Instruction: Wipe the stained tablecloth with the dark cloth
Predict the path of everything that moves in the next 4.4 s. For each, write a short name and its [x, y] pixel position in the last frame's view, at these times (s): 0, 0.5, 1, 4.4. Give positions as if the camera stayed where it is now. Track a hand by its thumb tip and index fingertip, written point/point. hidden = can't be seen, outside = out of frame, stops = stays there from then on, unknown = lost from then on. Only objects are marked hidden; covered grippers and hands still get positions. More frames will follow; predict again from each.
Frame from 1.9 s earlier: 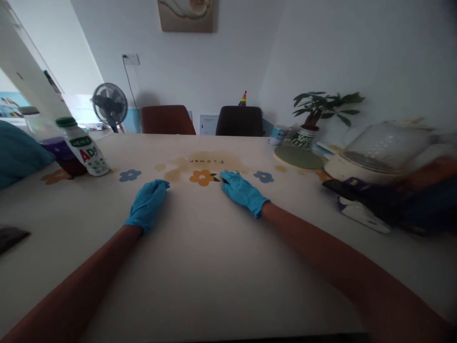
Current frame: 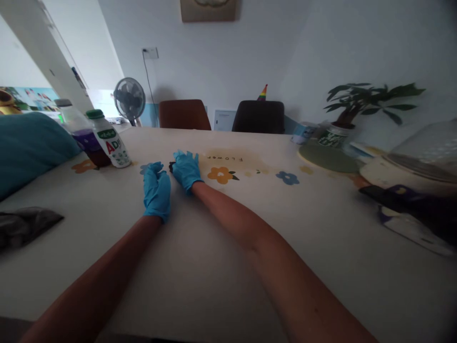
right hand: [172, 165]/[170, 156] [172, 168]/[165, 154] [186, 171]/[190, 167] [214, 179]/[209, 176]

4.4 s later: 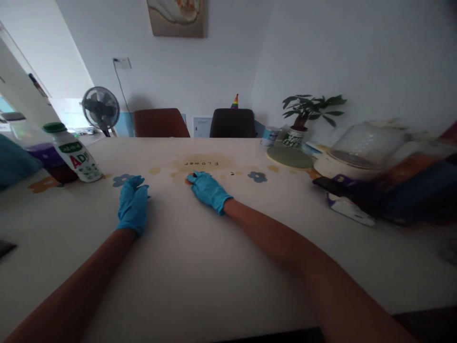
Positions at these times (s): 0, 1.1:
right hand: [193, 184]/[189, 182] [181, 195]/[179, 185]

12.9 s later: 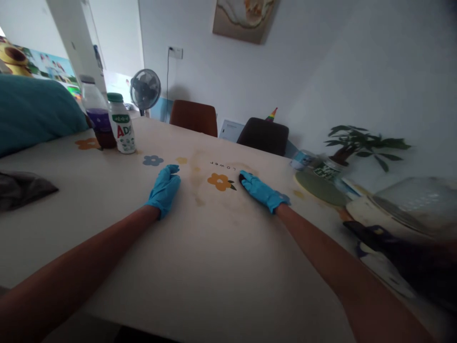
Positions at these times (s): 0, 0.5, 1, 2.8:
small dark cloth: [243, 178] [217, 198] [233, 170] [228, 168]
right hand: [241, 182]/[237, 172] [215, 203]/[208, 187] [231, 172]/[228, 165] [228, 171]/[223, 162]

